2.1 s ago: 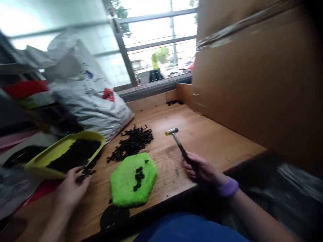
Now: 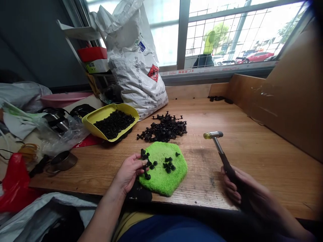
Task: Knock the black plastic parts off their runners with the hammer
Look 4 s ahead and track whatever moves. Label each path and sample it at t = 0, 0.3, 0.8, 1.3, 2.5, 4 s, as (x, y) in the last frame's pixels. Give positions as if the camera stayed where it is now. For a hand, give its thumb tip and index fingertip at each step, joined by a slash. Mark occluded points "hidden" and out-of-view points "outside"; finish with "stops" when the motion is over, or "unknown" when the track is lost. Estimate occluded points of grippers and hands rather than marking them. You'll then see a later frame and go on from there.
small hammer with black handle: (225, 162) (222, 162) (183, 162) (175, 172) (182, 158) (222, 158)
left hand: (148, 161)/(145, 157) (150, 162)/(145, 160) (150, 161)/(143, 159) (150, 161)/(144, 159) (154, 164)/(151, 161) unknown
right hand: (234, 173)/(226, 174) (227, 172)/(221, 176) (191, 173)/(191, 178) (188, 177)/(191, 182) (191, 169)/(193, 174) (225, 160)/(223, 166)

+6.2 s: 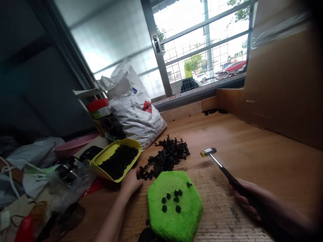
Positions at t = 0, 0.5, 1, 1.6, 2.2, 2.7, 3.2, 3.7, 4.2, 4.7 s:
small hammer with black handle: hidden (230, 176) (231, 179) (230, 180) (231, 181) (229, 181) (195, 196) (191, 201) (194, 192) (190, 209)
black plastic runner with parts: (141, 173) (140, 159) (137, 207) (144, 210) (157, 208) (158, 207) (156, 207) (157, 207) (157, 208) (156, 210)
left hand: (140, 178)/(140, 175) (140, 161)/(140, 155) (139, 195)/(135, 194) (144, 215)/(144, 206) (157, 202)/(153, 195) (159, 202)/(153, 198) (157, 202)/(153, 198) (157, 201)/(153, 197) (160, 202)/(153, 198) (160, 203)/(153, 199)

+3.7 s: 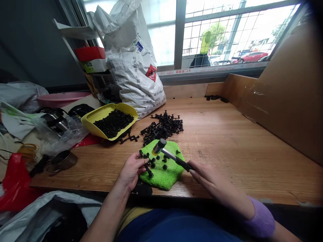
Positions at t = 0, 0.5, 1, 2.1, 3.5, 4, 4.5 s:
small hammer with black handle: (180, 162) (186, 155) (176, 168) (176, 160) (210, 155) (216, 154) (215, 155)
black plastic runner with parts: (129, 138) (129, 138) (129, 138) (129, 138) (129, 138) (133, 136) (129, 149)
right hand: (191, 170)/(187, 174) (193, 168)/(192, 172) (190, 174)/(193, 180) (188, 165)/(190, 170) (215, 161)/(213, 168) (220, 160)/(217, 165) (219, 160)/(215, 165)

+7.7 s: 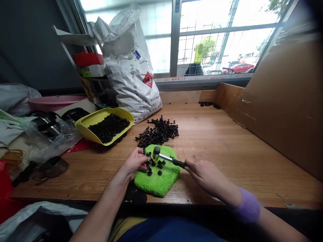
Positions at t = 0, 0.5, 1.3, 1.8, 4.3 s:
small hammer with black handle: (176, 162) (174, 162) (193, 171) (186, 168) hidden
black plastic runner with parts: (149, 162) (148, 161) (155, 178) (155, 178) hidden
left hand: (151, 157)/(144, 153) (153, 156)/(145, 152) (158, 175)/(152, 166) (160, 175)/(153, 167) (99, 172)/(100, 173)
right hand: (186, 168)/(191, 174) (184, 168)/(189, 173) (204, 179)/(203, 187) (197, 178)/(203, 186) unknown

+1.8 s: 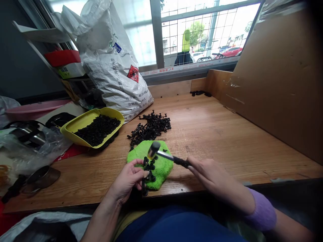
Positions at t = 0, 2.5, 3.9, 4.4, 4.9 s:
small hammer with black handle: (177, 160) hidden (209, 147) stops
small black plastic part: hidden hidden hidden (152, 156) (146, 157)
left hand: (151, 171)/(145, 164) (90, 177)/(92, 177) (115, 159)/(116, 155) (145, 155)/(149, 149) (141, 163)/(146, 158)

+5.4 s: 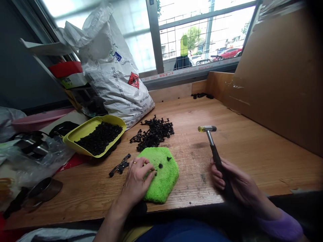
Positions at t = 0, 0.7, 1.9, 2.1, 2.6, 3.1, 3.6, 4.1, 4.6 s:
small hammer with black handle: (216, 154) (197, 160) (185, 178) (177, 186) (180, 176) (182, 174) (181, 175) (173, 177) (181, 167)
black plastic runner with parts: (120, 165) (122, 166) (127, 177) (127, 179) (137, 172) (142, 173) (144, 175) (141, 177) (142, 179)
small black plastic part: (155, 173) (152, 181) (152, 181) (152, 182) (151, 176) (151, 176) (151, 176) hidden hidden
left hand: (154, 171)/(155, 173) (121, 169)/(121, 168) (131, 177)/(128, 172) (131, 177)/(128, 174) (140, 169)/(137, 166) (145, 171)/(142, 170) (148, 172)/(142, 172) (147, 173)/(140, 174) (146, 175)/(142, 174)
right hand: (222, 164)/(217, 166) (205, 171)/(200, 171) (197, 188)/(197, 192) (191, 194)/(194, 198) (190, 187)/(190, 191) (192, 185)/(191, 190) (193, 185)/(193, 190) (185, 182)/(190, 187) (191, 175)/(196, 181)

